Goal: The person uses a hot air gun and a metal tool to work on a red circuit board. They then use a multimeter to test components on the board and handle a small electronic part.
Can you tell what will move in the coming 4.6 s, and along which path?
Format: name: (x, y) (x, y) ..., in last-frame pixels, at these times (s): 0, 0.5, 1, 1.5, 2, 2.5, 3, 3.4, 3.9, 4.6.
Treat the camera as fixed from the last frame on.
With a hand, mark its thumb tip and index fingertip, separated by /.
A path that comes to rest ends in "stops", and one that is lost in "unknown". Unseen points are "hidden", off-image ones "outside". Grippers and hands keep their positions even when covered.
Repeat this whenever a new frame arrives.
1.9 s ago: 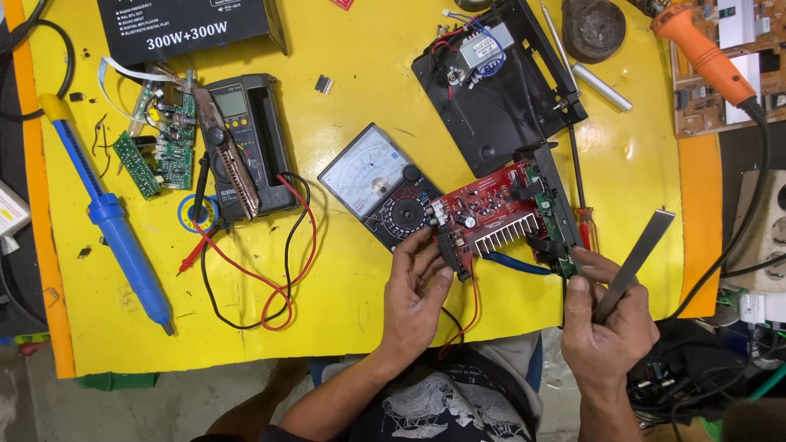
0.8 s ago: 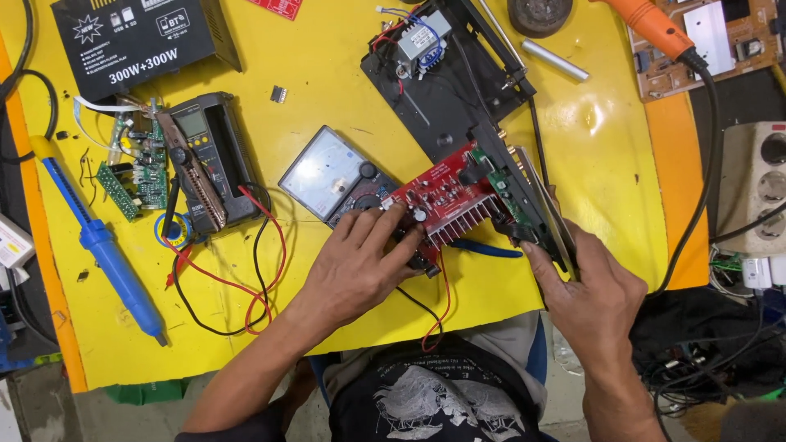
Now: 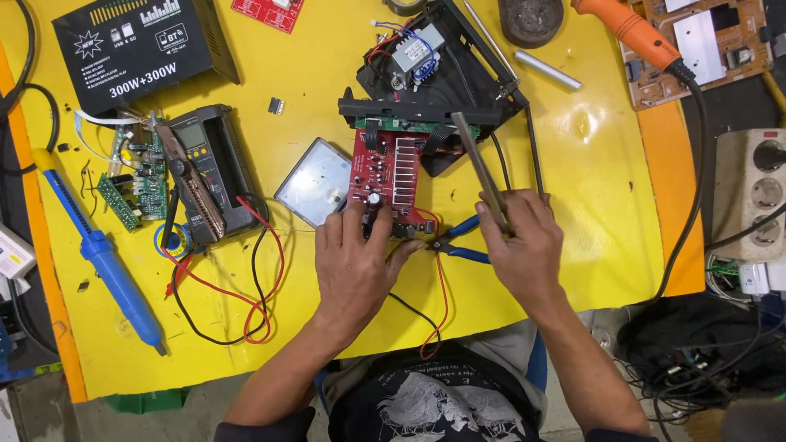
long metal tweezers: (481, 172) (435, 162) (498, 186) (506, 200) (538, 228) (540, 271) (499, 277) (501, 280) (508, 283) (518, 285)
tiny electronic component: hidden hidden (445, 250) (454, 248) (446, 252) (460, 260) (465, 272) (471, 276) (473, 275) (472, 282)
left hand: (417, 241)/(391, 208) (394, 249)/(373, 214) (431, 267)/(435, 249) (448, 253)/(450, 249) (442, 254)/(446, 256) (457, 264)/(458, 271) (467, 281)/(473, 277) (472, 282)/(479, 279) (470, 275)/(478, 279) (472, 289)/(470, 285)
right hand: (481, 202)/(486, 207) (453, 193)/(458, 196) (460, 243)/(458, 235) (462, 246)/(459, 238) (567, 284)/(531, 240) (523, 259)/(538, 248) (479, 281)/(481, 259) (477, 282)/(481, 264) (489, 276)/(487, 266) (483, 282)/(480, 269)

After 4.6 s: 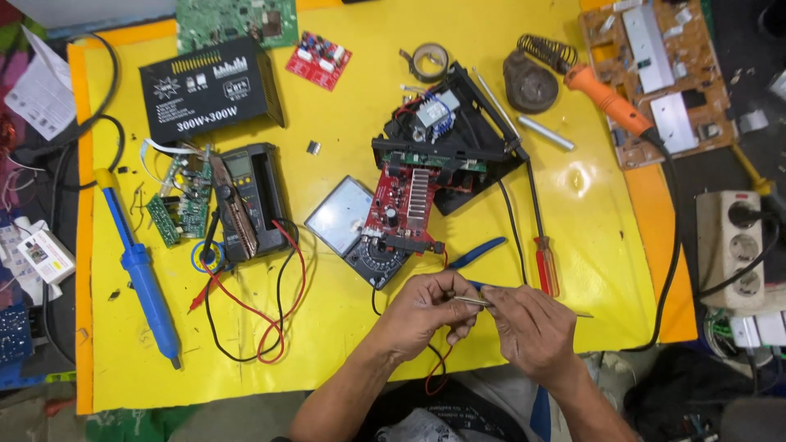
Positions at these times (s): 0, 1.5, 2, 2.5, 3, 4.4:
long metal tweezers: (521, 307) (498, 284) (497, 293) (502, 324) (515, 326) (503, 304)
tiny electronic component: (479, 302) (469, 282) (462, 284) (474, 315) (480, 326) (471, 293)
left hand: (479, 308)/(477, 305) (463, 281)/(468, 285) (458, 285)/(462, 284) (470, 309)/(473, 307) (477, 322)/(480, 320) (460, 295)/(472, 292)
right hand: (489, 304)/(487, 291) (481, 289)/(485, 279) (500, 300)/(487, 273) (486, 322)/(478, 311) (491, 330)/(483, 323) (485, 301)/(479, 295)

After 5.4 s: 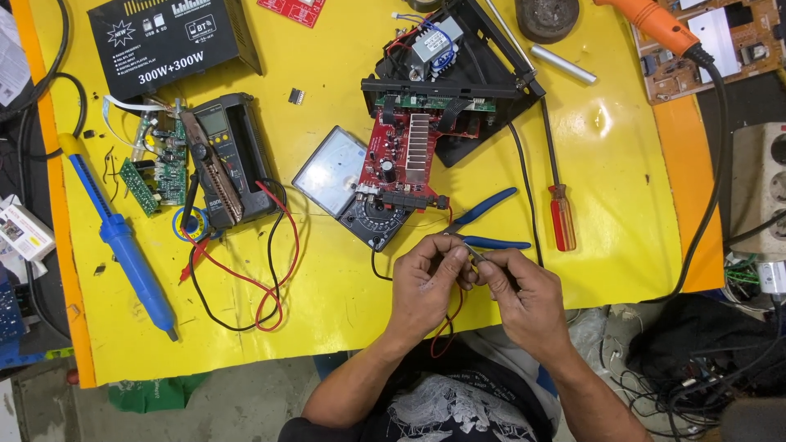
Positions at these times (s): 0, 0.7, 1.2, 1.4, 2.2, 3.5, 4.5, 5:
long metal tweezers: (501, 270) (502, 268) (503, 268) (507, 272) (506, 272) (503, 273) (519, 286) (515, 284)
tiny electronic component: (473, 255) (472, 251) (470, 262) (471, 267) (469, 263) (468, 265) (476, 282) (472, 277)
left hand: (462, 251)/(468, 252) (461, 251)/(468, 254) (467, 260)/(473, 262) (470, 266)/(473, 268) (463, 258)/(469, 260) (464, 262)/(466, 267) (474, 278)/(477, 284) (466, 272)/(470, 278)
right hand: (487, 264)/(473, 266) (493, 263)/(480, 253) (481, 271)/(475, 256) (484, 276)/(479, 265) (478, 274)/(480, 263) (479, 274)/(474, 261) (484, 291)/(484, 280) (482, 289)/(482, 273)

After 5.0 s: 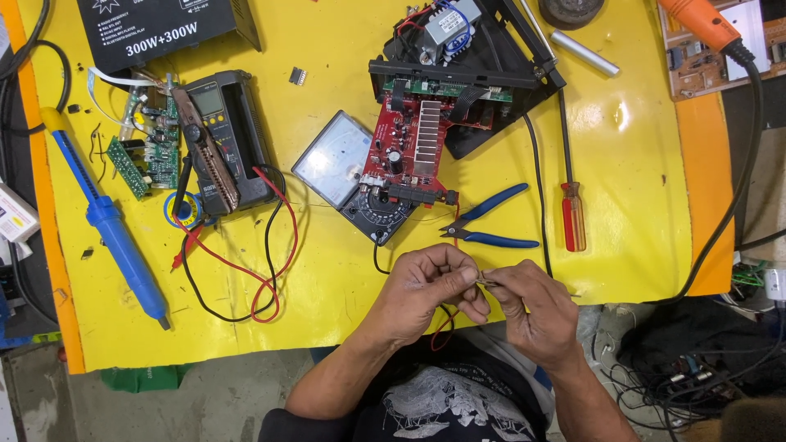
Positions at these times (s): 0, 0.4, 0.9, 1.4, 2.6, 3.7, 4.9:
long metal tweezers: (526, 289) (505, 284) (512, 275) (506, 253) (622, 214) (611, 150) (623, 139)
tiny electronic component: (480, 279) (470, 270) (470, 256) (471, 245) (416, 206) (446, 221) (451, 204)
left hand: (475, 274)/(478, 280) (468, 263)/(471, 268) (466, 250)/(468, 262) (465, 251)/(466, 233) (408, 209)/(413, 199) (435, 217)/(443, 213) (400, 223)/(403, 207)
right hand: (491, 291)/(491, 275) (475, 280)/(484, 263) (478, 267)/(480, 247) (482, 251)/(481, 241) (624, 146)/(662, 135) (489, 200)/(486, 180) (498, 189)/(492, 174)

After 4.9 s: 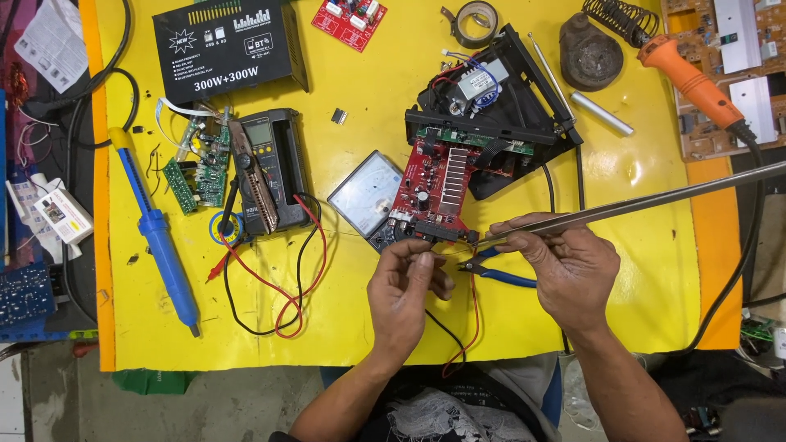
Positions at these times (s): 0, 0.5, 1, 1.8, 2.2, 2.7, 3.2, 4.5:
long metal tweezers: (632, 205) (612, 182) (589, 181) (541, 216) (538, 218) (536, 225) (538, 228) (584, 150)
tiny electronic component: (474, 247) (456, 224) (440, 212) (431, 215) (430, 217) (432, 218) (432, 218) (439, 244)
left hand: (425, 259)/(429, 244) (418, 214)/(420, 217) (424, 225)/(419, 207) (431, 239)/(420, 212) (431, 240)/(419, 213) (432, 240)/(420, 213) (432, 240)/(420, 213) (430, 255)/(429, 231)
right hand: (518, 237)/(513, 223) (500, 215)/(498, 200) (472, 208)/(470, 194) (445, 219)/(445, 207) (444, 220)/(445, 211) (444, 220)/(444, 211) (444, 223)/(445, 210) (491, 210)/(488, 200)

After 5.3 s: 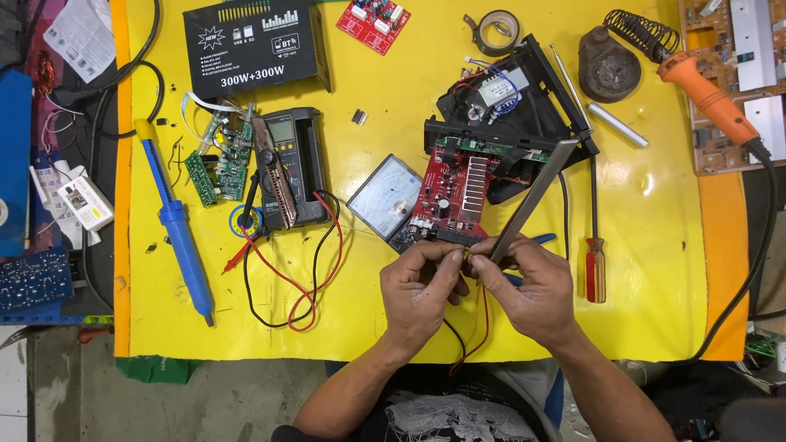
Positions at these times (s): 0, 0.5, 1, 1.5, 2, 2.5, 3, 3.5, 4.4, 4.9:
long metal tweezers: (534, 200) (499, 203) (454, 223) (451, 228) (467, 216) (630, 276) (637, 279) (636, 276) (605, 240) (565, 250)
tiny electronic component: (467, 253) (473, 252) (472, 257) (472, 262) (472, 253) (473, 243) (478, 250) (478, 252) (459, 221) (458, 223)
left hand: (458, 260)/(462, 253) (465, 259)/(467, 253) (469, 262)/(470, 260) (468, 266)/(467, 265) (463, 258)/(466, 255) (464, 253)/(472, 248) (463, 251)/(473, 244) (464, 252)/(473, 244) (452, 225)/(446, 234) (452, 236)/(450, 234)
right hand: (477, 261)/(477, 248) (478, 261)/(477, 255) (477, 257)/(473, 258) (478, 261)/(473, 265) (479, 254)/(479, 252) (526, 255)/(525, 240) (516, 263)/(514, 249) (515, 260)/(511, 246) (492, 227)/(486, 214) (473, 231)/(465, 218)

